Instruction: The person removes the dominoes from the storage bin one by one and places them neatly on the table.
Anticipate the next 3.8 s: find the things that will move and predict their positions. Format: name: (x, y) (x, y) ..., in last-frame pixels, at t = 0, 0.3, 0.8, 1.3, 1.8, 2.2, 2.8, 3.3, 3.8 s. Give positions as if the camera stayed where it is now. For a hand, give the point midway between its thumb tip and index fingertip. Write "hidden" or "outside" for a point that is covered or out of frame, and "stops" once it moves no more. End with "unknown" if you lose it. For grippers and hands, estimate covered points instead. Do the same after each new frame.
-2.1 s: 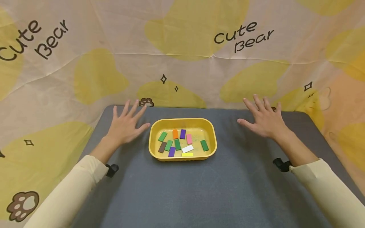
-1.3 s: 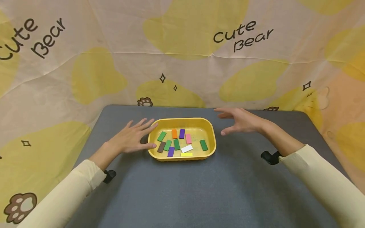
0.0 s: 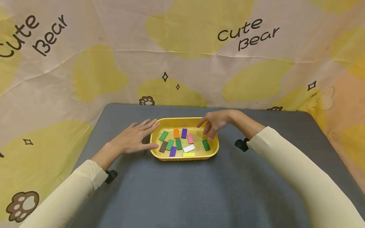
green domino: (206, 145) (206, 145) (206, 146) (206, 151) (205, 151) (204, 152) (203, 152) (201, 150) (203, 142)
right hand: (200, 134) (198, 135) (200, 139) (199, 144) (199, 146) (199, 147) (197, 147) (196, 143) (199, 134)

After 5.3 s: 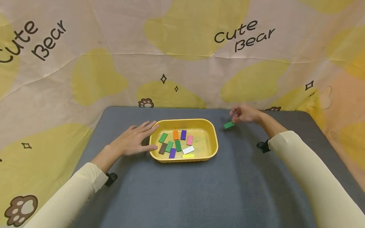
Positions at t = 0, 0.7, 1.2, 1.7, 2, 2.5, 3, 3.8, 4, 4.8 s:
right hand: (229, 119) (233, 122) (232, 123) (234, 124) (234, 124) (233, 123) (233, 124) (219, 114) (208, 117) (193, 130)

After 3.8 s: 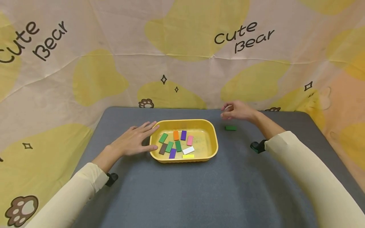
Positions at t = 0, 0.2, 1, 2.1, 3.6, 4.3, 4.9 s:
pink domino: (190, 141) (190, 141) (190, 141) (191, 146) (199, 153) (204, 153) (205, 153)
right hand: (219, 115) (208, 118) (193, 131) (184, 139) (190, 147) (195, 151) (197, 150)

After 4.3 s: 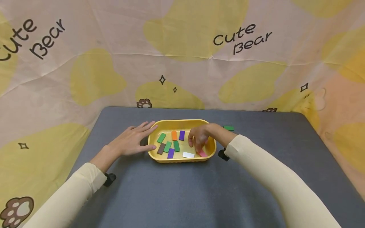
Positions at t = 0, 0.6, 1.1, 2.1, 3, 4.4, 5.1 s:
pink domino: (202, 153) (204, 153) (204, 148) (228, 118) (242, 128) stops
right hand: (193, 150) (195, 149) (195, 141) (227, 112) (243, 124) (242, 126) (241, 126)

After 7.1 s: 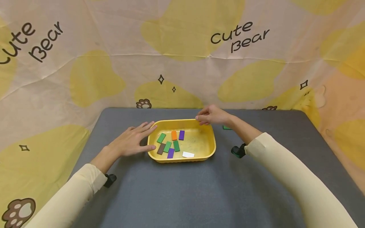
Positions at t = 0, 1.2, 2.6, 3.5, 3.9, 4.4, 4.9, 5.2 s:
right hand: (194, 118) (180, 130) (177, 137) (176, 137) (177, 139) (176, 139) (171, 136) (175, 132)

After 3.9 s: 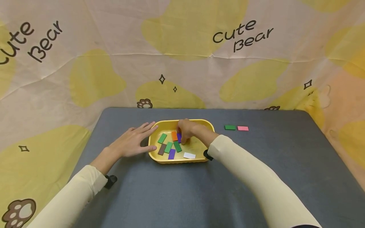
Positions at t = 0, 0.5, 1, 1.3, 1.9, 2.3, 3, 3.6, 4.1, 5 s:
purple domino: (180, 137) (179, 137) (176, 135) (180, 130) (198, 119) (217, 117) (231, 130) (231, 134) stops
right hand: (178, 140) (177, 140) (172, 137) (176, 133) (194, 122) (213, 120) (227, 131) (229, 136) (232, 137) (235, 136)

